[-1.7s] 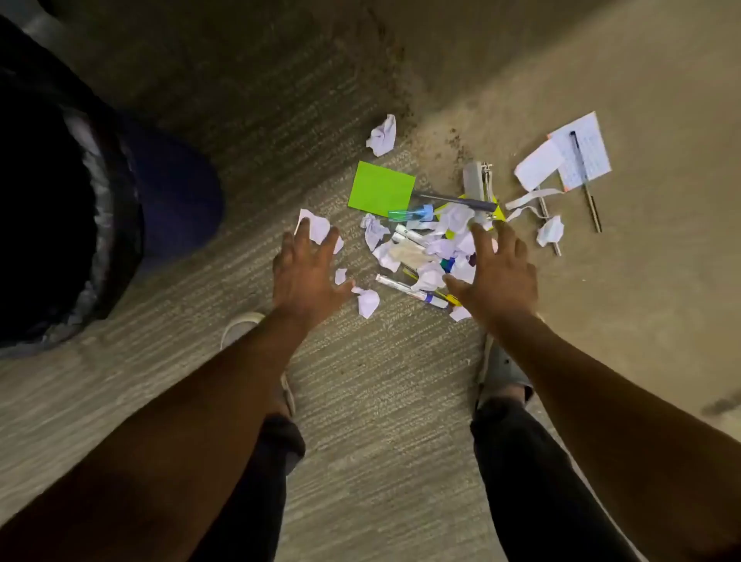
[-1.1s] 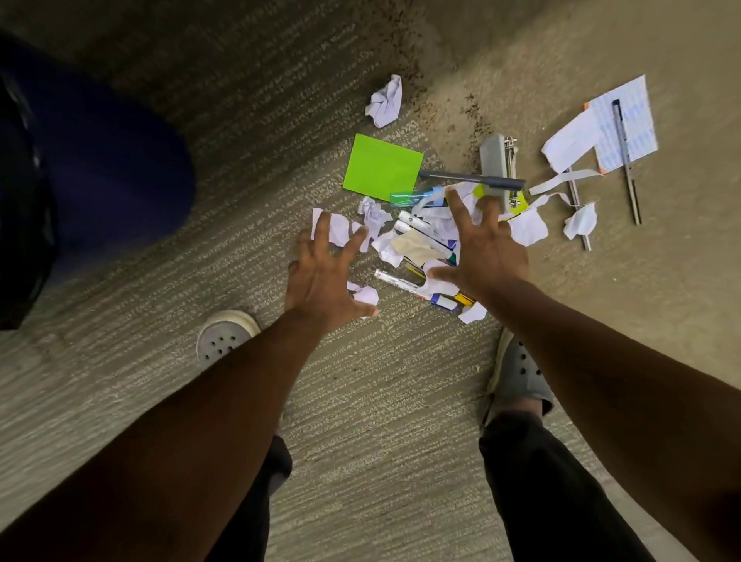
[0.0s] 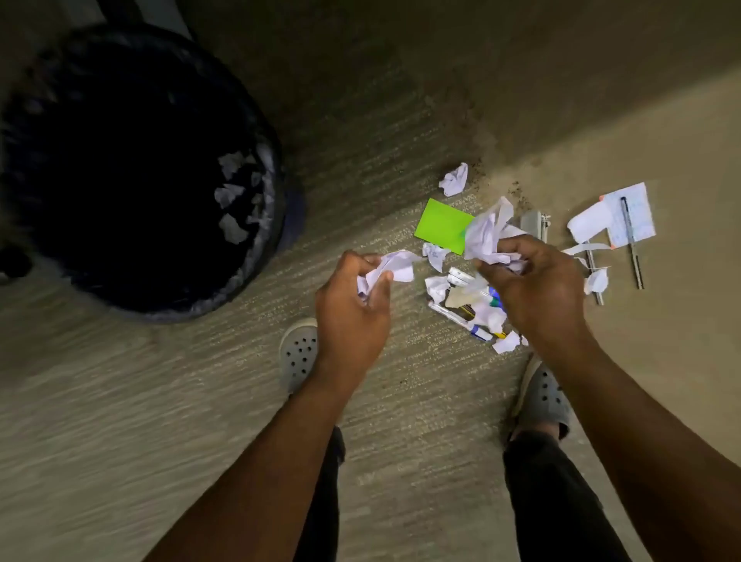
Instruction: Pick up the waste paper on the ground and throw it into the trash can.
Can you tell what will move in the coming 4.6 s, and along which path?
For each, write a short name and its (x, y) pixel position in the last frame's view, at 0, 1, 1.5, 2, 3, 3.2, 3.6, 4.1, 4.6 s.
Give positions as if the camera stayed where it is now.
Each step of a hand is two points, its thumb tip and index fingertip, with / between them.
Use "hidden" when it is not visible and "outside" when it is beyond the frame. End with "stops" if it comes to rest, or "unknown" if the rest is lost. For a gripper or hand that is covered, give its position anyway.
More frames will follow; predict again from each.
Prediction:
crumpled white paper scrap: (437, 287) (437, 287) (437, 287) (437, 287) (435, 281) (427, 277) (428, 282) (142, 165) hidden
creased white paper piece: (545, 280) (545, 280) (545, 280) (545, 280) (545, 280) (534, 292) (551, 285) (229, 136) hidden
left hand: (387, 271)/(381, 271) (86, 209)/(76, 181) (416, 252)/(418, 225) (468, 207)/(475, 178) (433, 287)/(441, 266) (427, 278)/(430, 266) (423, 283)/(434, 275) (107, 159)/(129, 144) (139, 218)/(115, 179)
right hand: (477, 260)/(486, 254) (145, 174)/(143, 147) (491, 313)/(505, 296) (500, 335)/(519, 295) (542, 298)/(545, 270) (545, 299)/(541, 281) (537, 282)/(540, 282) (243, 161)/(224, 127) (142, 205)/(131, 135)

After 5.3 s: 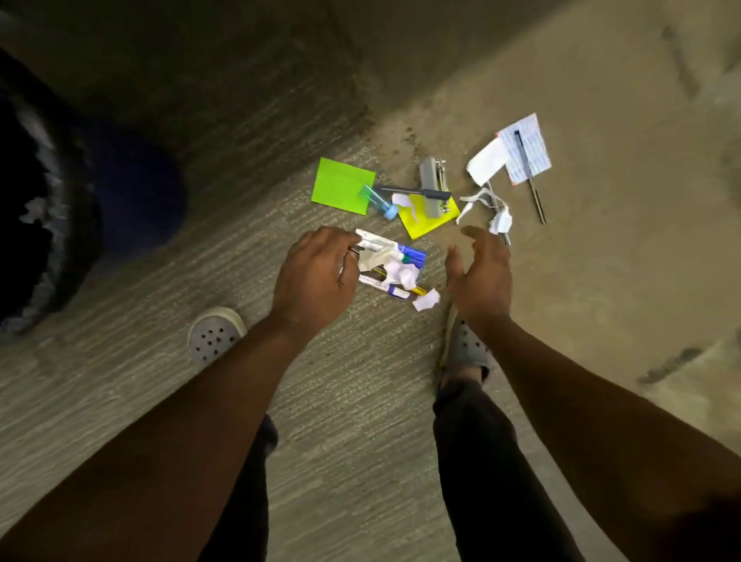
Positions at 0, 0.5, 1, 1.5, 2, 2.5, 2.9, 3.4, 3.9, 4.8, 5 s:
thin white paper strips: (477, 200) (477, 200) (472, 200) (496, 161) (522, 117) (494, 205) (470, 278) (327, 266) outside hidden hidden
flat white paper piece: (487, 161) (487, 161) (487, 161) (487, 161) (490, 160) (495, 203) (460, 253) (294, 227) outside hidden hidden
small torn white paper: (403, 202) (403, 202) (422, 193) (402, 244) (374, 243) (363, 260) (310, 254) (182, 240) outside hidden hidden
beige and white paper scraps: (376, 258) (376, 258) (376, 258) (376, 258) (376, 258) (376, 258) (376, 258) (376, 258) (376, 258) (376, 258) (391, 261)
small clear blue tube: (380, 202) (380, 202) (376, 178) (379, 193) stops
left hand: (345, 258)/(355, 243) (401, 216)/(406, 193) (409, 210)/(406, 205) (392, 246)/(399, 231) (391, 235)/(370, 238) (387, 262)/(359, 249) (400, 268)/(399, 259) (191, 222)/(198, 243) outside (378, 290)/(372, 251) (397, 290)/(392, 254)
right hand: (456, 250)/(465, 235) (477, 217)/(495, 182) (483, 215)/(481, 203) (517, 190)/(508, 196) (486, 155)/(509, 142) (513, 179)/(508, 191) (474, 246)/(477, 249) (313, 202)/(321, 205) outside (423, 302)/(444, 278) (416, 306)/(429, 284)

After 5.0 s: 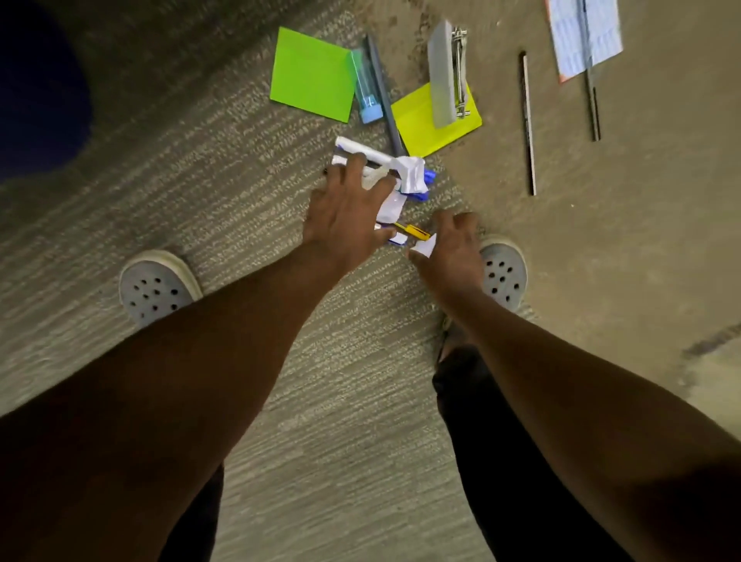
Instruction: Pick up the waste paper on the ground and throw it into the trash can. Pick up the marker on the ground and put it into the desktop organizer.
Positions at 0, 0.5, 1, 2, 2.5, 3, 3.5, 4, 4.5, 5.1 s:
beige and white paper scraps: (382, 191) (373, 173) (325, 171) hidden hidden hidden hidden hidden hidden hidden
small crumpled white paper: (409, 174) (409, 174) (405, 143) hidden hidden hidden hidden hidden hidden hidden
small white paper scrap: (425, 245) (430, 198) hidden hidden hidden hidden hidden hidden hidden hidden
pair of blue-capped white markers: (380, 160) (380, 160) (380, 160) (380, 160) (380, 160) (380, 160) (394, 169) (385, 163) (11, 111) hidden
white marker with blue-trimmed cap: (373, 229) (373, 229) (373, 229) (373, 229) (373, 229) (373, 229) (376, 232) (375, 258) (283, 232) hidden
left hand: (388, 231)/(382, 181) (359, 193)/(358, 193) (318, 191)/(315, 190) unknown
right hand: (414, 253)/(432, 224) (425, 201)/(439, 172) (406, 152)/(414, 131) unknown

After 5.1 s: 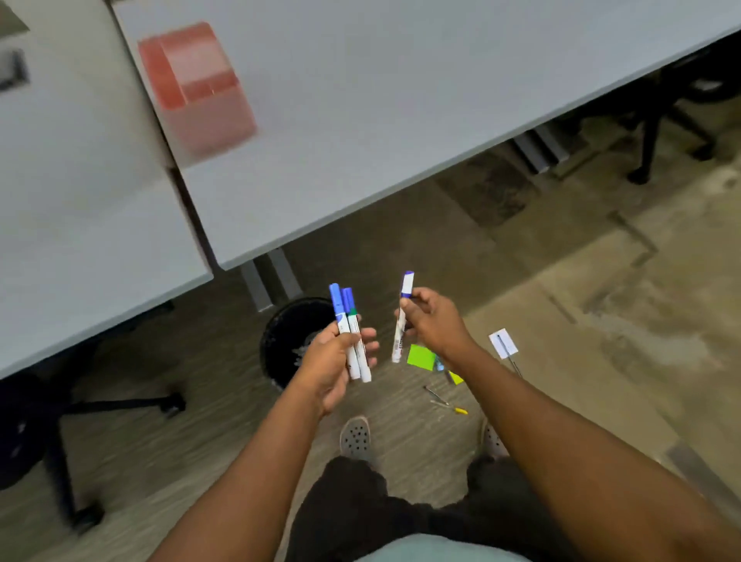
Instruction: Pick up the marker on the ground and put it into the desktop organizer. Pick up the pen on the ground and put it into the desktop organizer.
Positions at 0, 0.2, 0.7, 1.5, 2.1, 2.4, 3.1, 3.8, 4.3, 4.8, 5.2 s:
pair of blue-capped white markers: (350, 331) (315, 305) (198, 131) (188, 43) (205, 61) (207, 64) (207, 64) (207, 64) hidden hidden hidden
white marker with blue-trimmed cap: (402, 316) (366, 280) (280, 112) (218, 46) (223, 62) (221, 58) (221, 58) (221, 58) hidden hidden hidden
left hand: (360, 337)/(365, 321) (317, 305)/(330, 295) (210, 134)/(205, 113) (206, 46)/(198, 42) (213, 66)/(194, 52) (204, 50)/(182, 42) (268, 181)/(241, 153) (403, 272)/(393, 251) (469, 315)/(459, 304) (440, 364)/(437, 355) (432, 359)/(437, 355)
right hand: (404, 305)/(400, 302) (366, 266)/(365, 261) (276, 94)/(281, 92) (215, 37)/(221, 47) (220, 59)/(224, 40) (221, 58)/(231, 43) (322, 193)/(339, 151) (493, 284)/(501, 267) (552, 312)/(545, 307) (492, 380)/(489, 380) (479, 376)/(479, 378)

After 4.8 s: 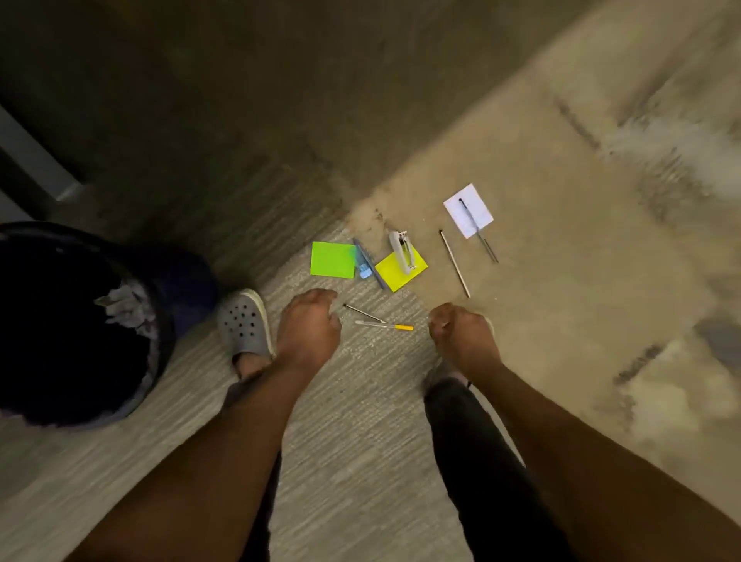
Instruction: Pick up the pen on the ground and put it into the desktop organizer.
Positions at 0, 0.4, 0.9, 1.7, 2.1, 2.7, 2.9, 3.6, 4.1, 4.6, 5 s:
dark gray pen: (369, 263) (369, 263) (376, 273) (351, 255) (355, 249) (345, 268) (305, 267) (281, 269) (244, 297) hidden hidden
long black and silver pencil: (455, 263) (455, 263) (451, 265) (489, 235) (444, 268) (411, 259) (393, 291) (377, 335) (381, 356) hidden hidden
long silver and black pencil: (478, 229) (478, 229) (478, 229) (474, 228) (414, 234) (369, 257) (300, 273) (281, 278) (263, 305) hidden hidden
short black pencil: (365, 313) (365, 313) (365, 313) (365, 313) (365, 313) (365, 313) (365, 313) (358, 317) (335, 352) hidden hidden
clear pen with yellow cap: (384, 326) (384, 326) (384, 326) (384, 326) (384, 326) (384, 326) (384, 326) (385, 321) (368, 323) hidden hidden
small clear blue tube: (361, 264) (361, 264) (341, 292) (298, 296) stops
left hand: (334, 315)/(333, 292) (348, 274)/(358, 262) (357, 263)/(364, 257) (341, 265)/(352, 257) (351, 261)/(360, 247) (349, 279)/(346, 284) (300, 279)/(308, 271) (284, 280)/(291, 276) (267, 306)/(277, 290) unknown
right hand: (436, 325)/(432, 321) (427, 286)/(427, 286) (454, 272)/(461, 270) (480, 243)/(492, 243) (421, 256)/(423, 259) (384, 236)/(384, 255) (378, 290)/(384, 307) (371, 313)/(370, 319) (349, 336)/(362, 348) unknown

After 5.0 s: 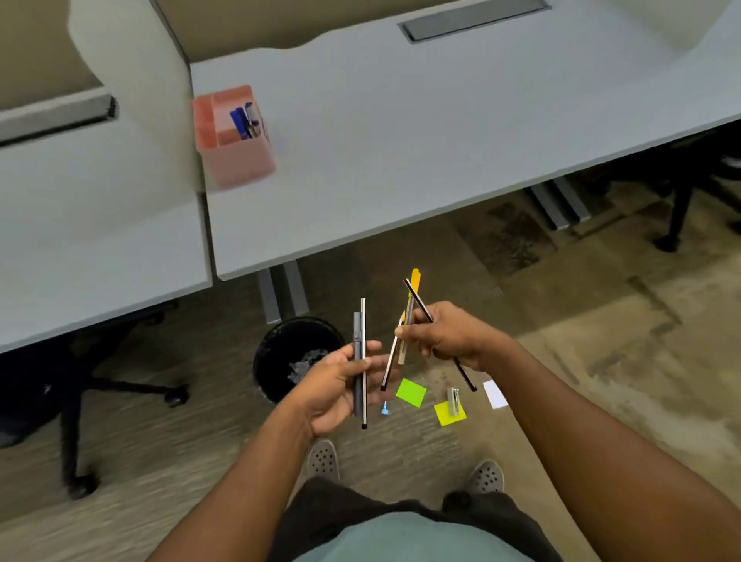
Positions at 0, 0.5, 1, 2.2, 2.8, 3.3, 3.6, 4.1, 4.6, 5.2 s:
dark gray pen: (358, 364) (225, 336) (193, 298) (212, 173) (222, 147) (173, 113) (161, 100) (145, 63) (187, 103) (197, 126)
long black and silver pencil: (440, 335) (286, 321) (249, 276) (266, 164) (255, 157) (253, 148) (263, 129) (203, 60) (202, 90) (198, 104)
long silver and black pencil: (364, 363) (231, 333) (199, 295) (251, 169) (243, 151) (247, 139) (263, 118) (200, 50) (197, 82) (192, 99)
short black pencil: (393, 352) (230, 336) (198, 295) hidden hidden hidden hidden hidden hidden hidden
clear pen with yellow cap: (409, 315) (258, 298) (217, 261) (244, 158) (241, 118) (194, 117) (181, 112) (183, 105) (191, 113) (198, 121)
left hand: (373, 362)/(384, 349) (238, 336)/(251, 324) (208, 299)/(217, 288) (222, 167)/(232, 164) (237, 136)/(243, 141) (183, 100)/(195, 101) (175, 97)/(175, 89) (164, 76)/(165, 64) (199, 109)/(195, 102) (203, 120)/(201, 109)
right hand: (395, 334)/(402, 341) (242, 316)/(252, 324) (200, 270)/(214, 284) (233, 153)/(232, 166) (229, 130)/(224, 152) (216, 128)/(225, 145) (251, 101)/(252, 120) (186, 46)/(190, 71) (192, 96)/(202, 106) (212, 115)/(212, 110)

